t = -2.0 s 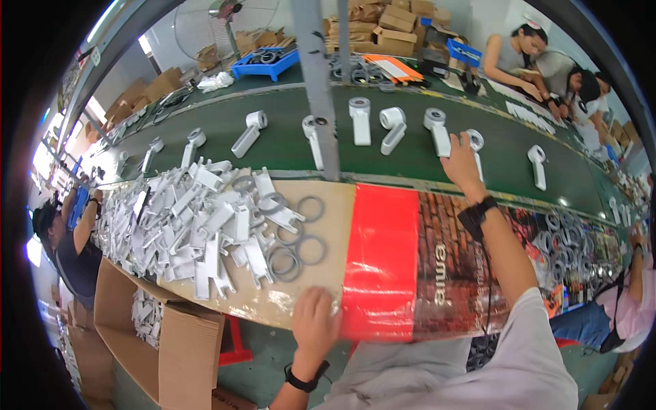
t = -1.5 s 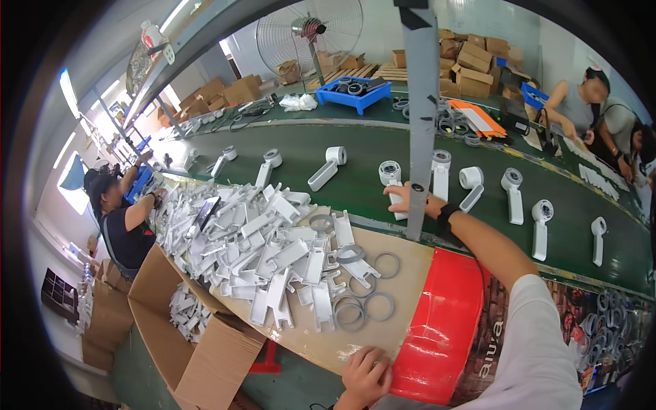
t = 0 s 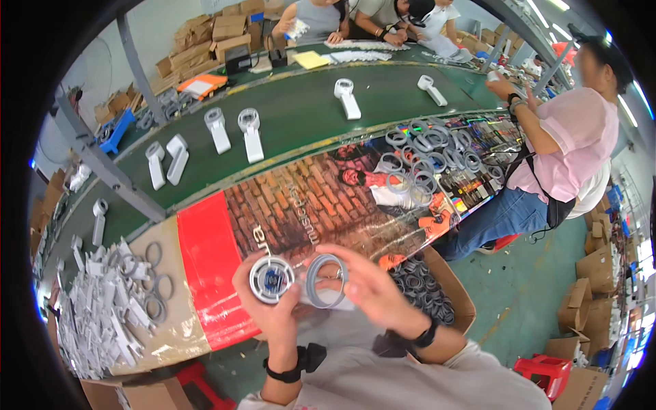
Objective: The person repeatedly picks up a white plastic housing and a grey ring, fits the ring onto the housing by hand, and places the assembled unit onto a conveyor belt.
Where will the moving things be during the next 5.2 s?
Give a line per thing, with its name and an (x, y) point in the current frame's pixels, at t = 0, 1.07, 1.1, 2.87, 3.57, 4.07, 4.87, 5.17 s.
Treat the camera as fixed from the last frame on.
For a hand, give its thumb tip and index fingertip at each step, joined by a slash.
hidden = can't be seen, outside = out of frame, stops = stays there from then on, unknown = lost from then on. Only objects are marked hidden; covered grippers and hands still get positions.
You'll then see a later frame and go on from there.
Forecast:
white plastic fan housing: (292, 284) (296, 310) (297, 310) (277, 357) (255, 329) (233, 281) (231, 146) (231, 146)
white plastic fan housing: (251, 135) (251, 135) (251, 135) (251, 135) (251, 135) (251, 135) (203, 147) (214, 293)
grey plastic ring: (327, 281) (277, 320) (278, 320) (264, 323) (265, 301) (193, 260) (224, 131) (224, 131)
left hand: (296, 284)/(257, 258) (330, 324)/(285, 280) (329, 324)/(285, 281) (265, 285)/(292, 272) (265, 278)/(279, 276) (188, 305)/(179, 274) (224, 319)/(209, 305) (221, 295)/(178, 275)
right hand: (350, 276)/(327, 234) (333, 344)/(339, 287) (332, 343)/(339, 286) (300, 302)/(281, 287) (335, 279)/(312, 264) (283, 294)/(276, 281) (207, 168)/(213, 151) (273, 316)/(239, 294)

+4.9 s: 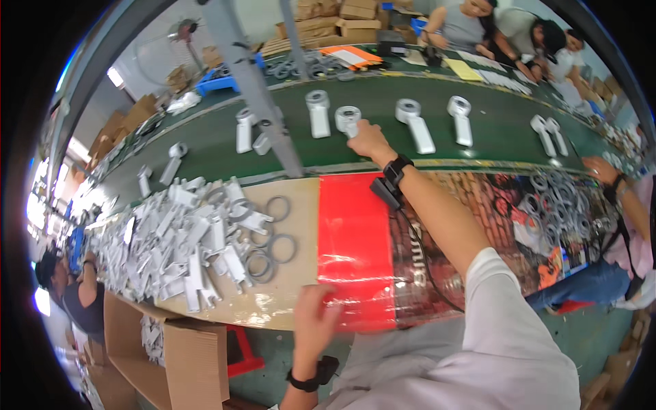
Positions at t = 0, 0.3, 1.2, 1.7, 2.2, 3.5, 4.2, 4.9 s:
white plastic fan housing: (351, 124) (377, 291) (455, 323) (464, 341) (471, 344) (493, 356) (480, 352) (460, 122)
grey plastic ring: hidden hidden (490, 300) (492, 335) (490, 336) (473, 346) (460, 316) (470, 111)
left hand: (335, 308)/(322, 289) (363, 290)/(311, 253) (436, 311)/(404, 276) (434, 342)/(408, 296) (439, 344)/(414, 299) (448, 334)/(445, 313) (421, 309)/(408, 269) (361, 309)/(355, 297)
right hand: (346, 147)/(354, 131) (401, 320)/(378, 292) (490, 317)/(486, 258) (493, 353)/(486, 292) (482, 361)/(489, 299) (440, 361)/(457, 325) (455, 352)/(425, 333) (452, 147)/(462, 126)

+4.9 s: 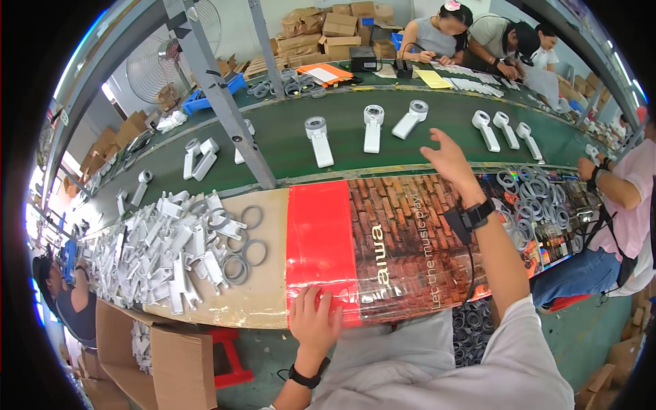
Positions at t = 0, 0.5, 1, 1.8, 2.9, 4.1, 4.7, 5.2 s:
white plastic fan housing: (372, 128) (381, 127) (381, 306) (393, 317) (389, 331) (374, 290) (403, 117) (403, 117)
grey plastic ring: hidden hidden (491, 226) (450, 321) (434, 332) (357, 259) (404, 102) (404, 102)
left hand: (337, 308)/(329, 295) (335, 309)/(325, 283) (376, 287)/(354, 247) (405, 320)/(371, 276) (408, 347)/(376, 301) (333, 263)/(321, 241) (343, 305)/(335, 292) (336, 293)/(327, 280)
right hand: (422, 150)/(434, 130) (354, 149)/(361, 138) (482, 231)/(475, 197) (444, 346)/(445, 286) (410, 365)/(432, 326) (408, 307)/(389, 301) (437, 153)/(455, 103) unknown

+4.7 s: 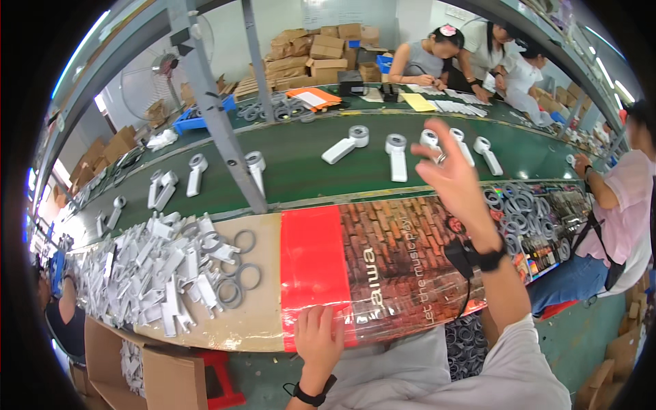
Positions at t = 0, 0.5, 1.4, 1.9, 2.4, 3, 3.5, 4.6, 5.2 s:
white plastic fan housing: (432, 143) (432, 143) (432, 143) (432, 143) (432, 143) (432, 143) (432, 143) (432, 143) (389, 152)
left hand: (338, 321)/(330, 309) (330, 310)/(321, 297) unknown

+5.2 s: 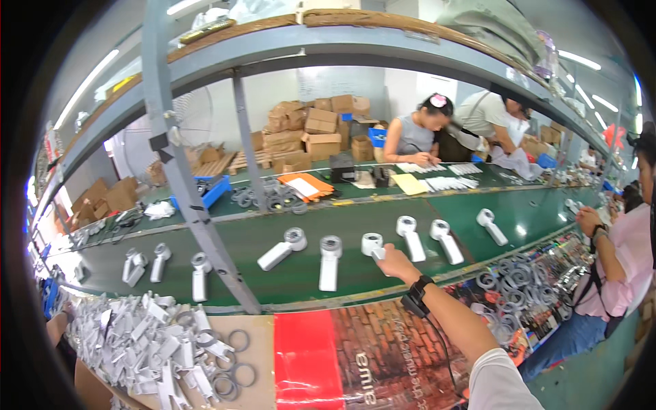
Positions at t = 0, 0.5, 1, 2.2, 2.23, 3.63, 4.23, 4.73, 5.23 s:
white plastic fan housing: (376, 249) outside outside outside outside outside (340, 310) (325, 250) (325, 250)
white plastic fan housing: (411, 238) (411, 238) (411, 238) (411, 238) (411, 238) (411, 238) (411, 238) (363, 238) outside
grey plastic ring: hidden hidden (463, 409) outside outside outside (329, 290) (323, 232) (323, 232)
left hand: outside outside/(345, 386) outside/(362, 389) outside/(371, 409) outside outside outside/(289, 393) outside outside/(278, 384)
right hand: (375, 262)/(382, 249) (451, 362)/(440, 334) outside/(442, 384) outside outside outside/(385, 396) (355, 315)/(350, 312) (358, 259)/(367, 238) outside/(355, 403)

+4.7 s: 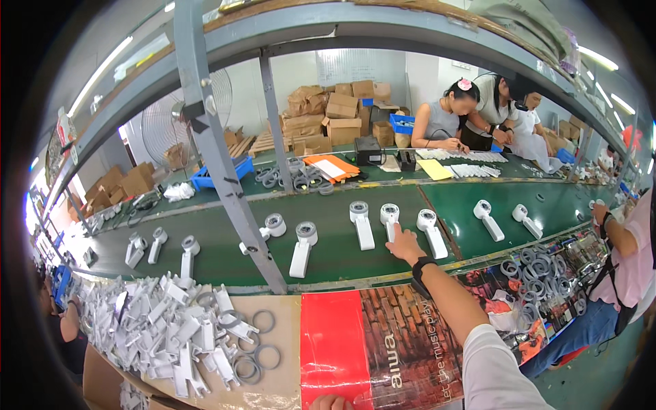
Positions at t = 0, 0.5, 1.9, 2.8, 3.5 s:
white plastic fan housing: (392, 222) (421, 401) (438, 407) (419, 400) (433, 402)
grey plastic ring: hidden hidden outside (440, 398) (448, 394)
left hand: (346, 403)/(341, 399) (350, 398)/(307, 369) (411, 407)/(380, 376) outside/(381, 394) outside/(397, 399)
right hand: (385, 244)/(394, 222) outside/(389, 388) outside/(448, 385) outside/(433, 405) outside

